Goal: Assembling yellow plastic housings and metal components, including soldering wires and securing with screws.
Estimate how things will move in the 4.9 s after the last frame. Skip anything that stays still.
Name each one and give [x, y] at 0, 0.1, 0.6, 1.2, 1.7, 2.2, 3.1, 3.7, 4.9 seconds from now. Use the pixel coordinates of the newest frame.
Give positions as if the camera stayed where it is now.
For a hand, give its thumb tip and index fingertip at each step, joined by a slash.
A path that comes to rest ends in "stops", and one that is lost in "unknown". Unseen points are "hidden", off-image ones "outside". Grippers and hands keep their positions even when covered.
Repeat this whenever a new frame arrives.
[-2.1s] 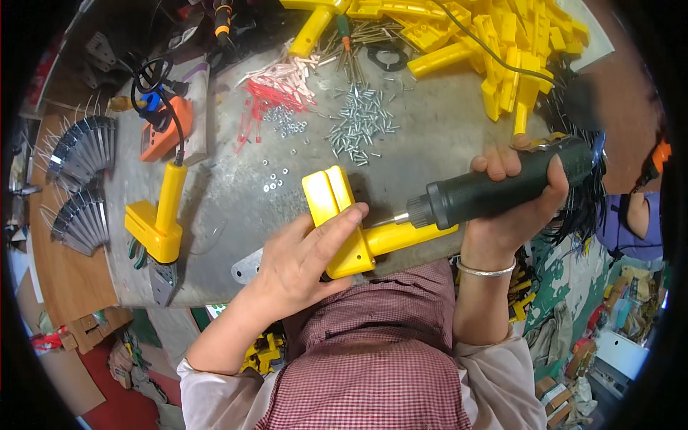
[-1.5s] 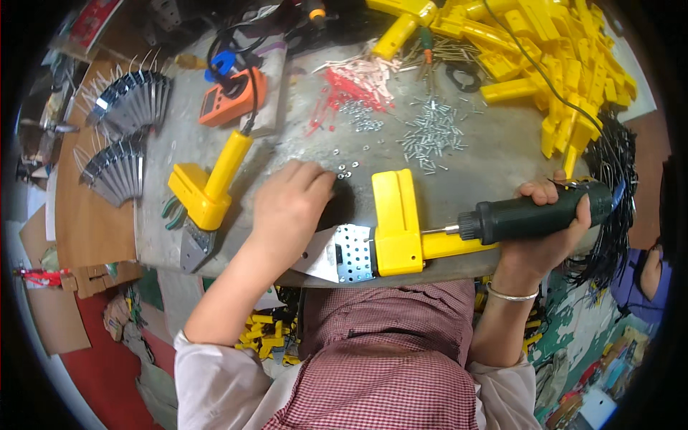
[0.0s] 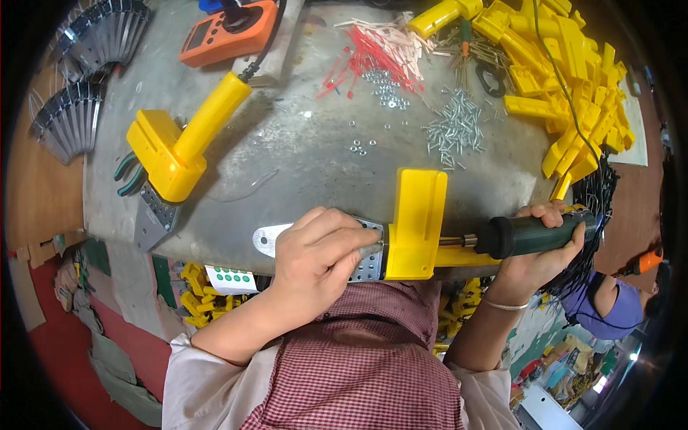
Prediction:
dark green electric screwdriver: [529, 233] [529, 235] [537, 247] [532, 268] [530, 265] [524, 263] [525, 263] [525, 258] [524, 266]
yellow half housing with metal plate: [392, 250] [391, 251] [388, 244] [386, 245] [388, 245] [388, 242] [389, 235] [389, 235] [389, 242]
left hand: [357, 251]/[369, 237] [356, 252]/[370, 239] [363, 258]/[370, 218] [371, 273]/[384, 224] [368, 277]/[387, 226] [371, 274]/[385, 221] [322, 115]/[328, 109] [329, 109]/[337, 100] [352, 277]/[364, 264]
right hand: [582, 226]/[565, 206] [582, 224]/[564, 205] [592, 243]/[579, 217] [583, 269]/[572, 245] [580, 267]/[568, 243] [576, 263]/[563, 244] [571, 265]/[562, 240] [573, 261]/[561, 234] [576, 265]/[562, 244]

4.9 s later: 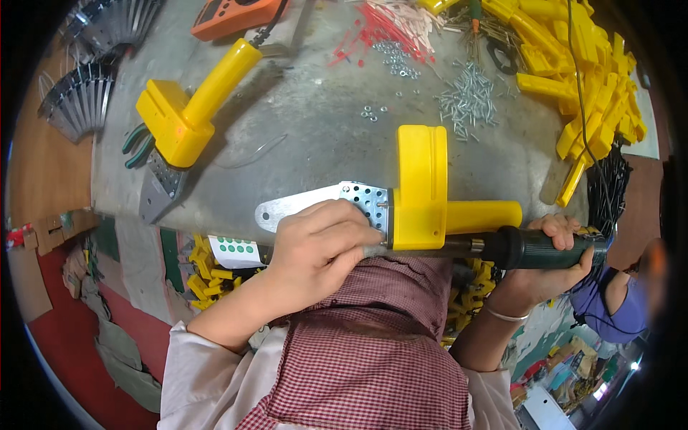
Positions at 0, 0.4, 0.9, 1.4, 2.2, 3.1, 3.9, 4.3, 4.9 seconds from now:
dark green electric screwdriver: [540, 248] [540, 261] [595, 207] stops
yellow half housing with metal plate: [400, 215] [404, 220] [432, 217] [440, 199] [440, 199] [440, 199] [433, 212] [440, 194] [391, 181]
assembled yellow welding tool with cord: [181, 129] [181, 129] [181, 129] [181, 129] [181, 129] [249, 73] hidden hidden hidden
left hand: [360, 250]/[373, 235] [366, 256]/[375, 243] [381, 273]/[391, 210] [207, 246]/[193, 237] [246, 264]/[238, 248] [300, 61]/[283, 18] [232, 309]/[216, 297] [274, 278]/[284, 252] [339, 208]/[350, 143]
right hand: [592, 250]/[578, 227] [593, 262]/[581, 239] [611, 241]/[618, 223] [536, 171]/[537, 168] [243, 233]/[243, 229] outside [387, 247]/[370, 188] [585, 223]/[589, 206] [605, 214]/[604, 220]

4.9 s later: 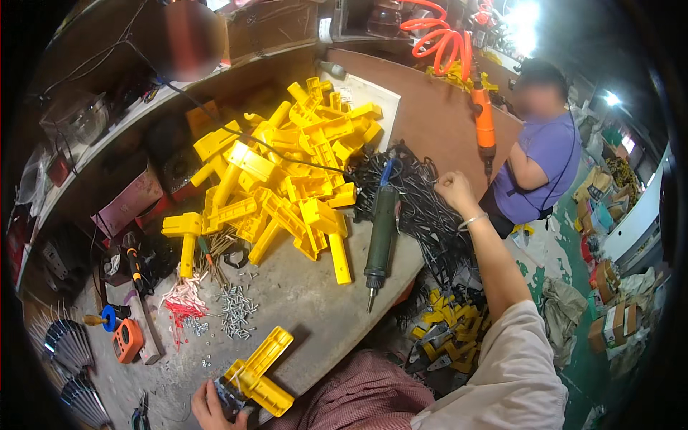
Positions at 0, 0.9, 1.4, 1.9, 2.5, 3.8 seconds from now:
yellow half housing with metal plate: [242, 383] [232, 393] stops
black power cord with plug: [436, 190] [377, 248] [309, 306] [294, 291] [296, 288] [298, 301]
left hand: [245, 408]/[210, 381] outside/[345, 396] [298, 412]/[295, 399] [197, 329]/[197, 319] [213, 328]/[213, 321] [231, 378]/[232, 368]
right hand: [436, 187]/[442, 187] [245, 382]/[219, 329] [318, 393]/[298, 378] [302, 358]/[302, 357] [276, 346]/[278, 345] [261, 372]/[262, 370]

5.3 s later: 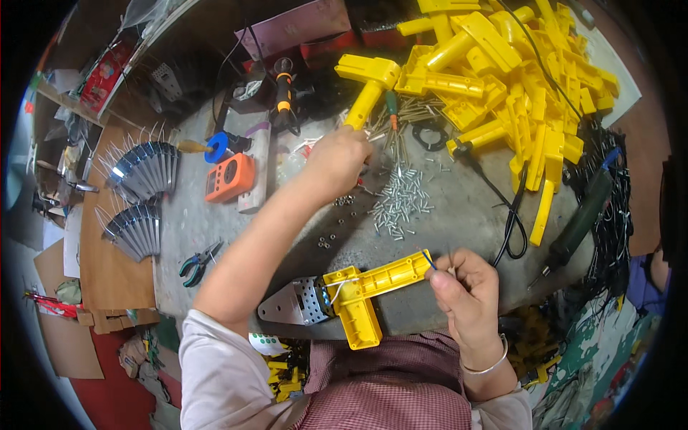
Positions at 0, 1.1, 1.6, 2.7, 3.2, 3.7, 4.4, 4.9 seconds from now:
black power cord with plug: [513, 220] [495, 245] [494, 244] [490, 247] [489, 240] [501, 235] [472, 257] [460, 260]
white insulating sleeve: hidden [366, 293] hidden [403, 310] hidden hidden hidden hidden
white insulating sleeve: hidden [356, 288] [360, 300] [390, 315] hidden hidden hidden hidden
small indicator light with red leads: hidden hidden hidden hidden hidden [310, 194] [369, 272] [304, 285]
left hand: [356, 165]/[363, 160] [347, 296]/[347, 279] [344, 307]/[352, 292] [363, 323]/[370, 310] [328, 291]/[333, 280] [304, 209]/[299, 206] [343, 300]/[344, 293] [303, 305]/[311, 292]
right hand: [433, 271]/[429, 274] [380, 304]/[384, 294] [383, 313]/[389, 303] [401, 323]/[406, 313] [397, 308]/[410, 310] [403, 297]/[391, 299] [369, 285]/[377, 279] [360, 287]/[357, 274]

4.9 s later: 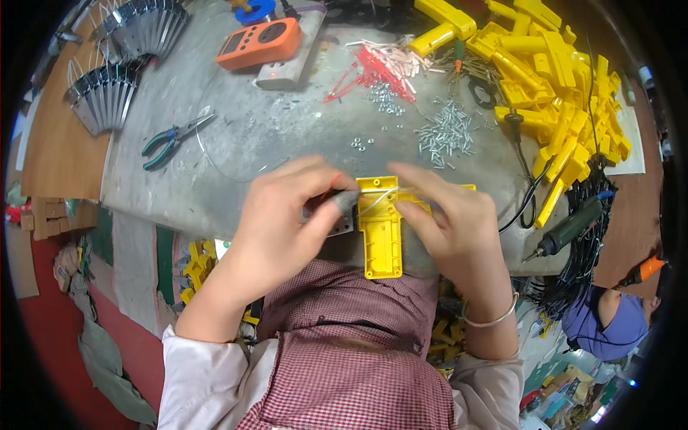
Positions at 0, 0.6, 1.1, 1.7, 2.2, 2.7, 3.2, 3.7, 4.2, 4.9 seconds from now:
black power cord with plug: [527, 199] [515, 195] [521, 198] [523, 199] [516, 195] [509, 197] [510, 198] [518, 199] stops
small indicator light with red leads: [340, 182] [365, 204] [384, 220] [360, 207] [366, 214] [368, 219] [371, 223] [373, 228] [368, 249] [374, 209]
left hand: [329, 208]/[346, 192] [373, 217]/[373, 199] [370, 228]/[381, 210] [365, 220]/[376, 206] [368, 223]/[378, 209] [365, 232]/[382, 220] [366, 236]/[382, 219] [367, 234]/[383, 221] [370, 241]/[384, 229] [365, 197]/[377, 180]
right hand: [406, 201]/[405, 185] [415, 219]/[410, 205] [407, 225]/[411, 218] [420, 206]/[417, 190] [403, 221]/[405, 211] [400, 222]/[401, 224] [403, 226]/[406, 219] [404, 239]/[408, 228] [404, 242]/[409, 231] [416, 202]/[419, 185]

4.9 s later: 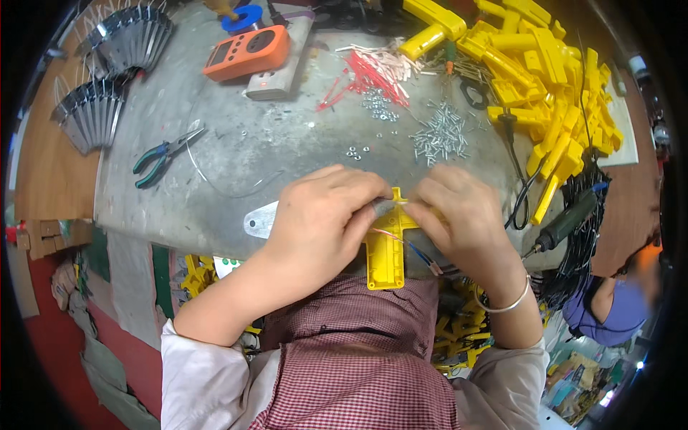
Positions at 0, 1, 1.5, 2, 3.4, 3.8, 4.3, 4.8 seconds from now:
black power cord with plug: [520, 202] [522, 202] [523, 203] [522, 202] [522, 201] [518, 200] [501, 248] [501, 248]
black and orange soldering iron: outside outside outside outside outside outside outside [598, 109]
thin solder wire: [211, 186] [211, 186] [211, 186] [211, 186] [211, 186] [211, 186] [242, 143] [223, 169]
left hand: [369, 209]/[381, 192] [384, 221]/[395, 204] [382, 225]/[394, 209] [381, 227]/[391, 210] [377, 236]/[391, 224] [372, 231]/[392, 213] [268, 196]/[277, 182] [294, 236]/[321, 215]
right hand: [419, 210]/[422, 194] [419, 215]/[424, 213] [433, 230]/[435, 224] [410, 225]/[413, 219] [406, 245]/[411, 235] [415, 246]/[417, 234] [401, 27]/outside [582, 75]/[568, 68]

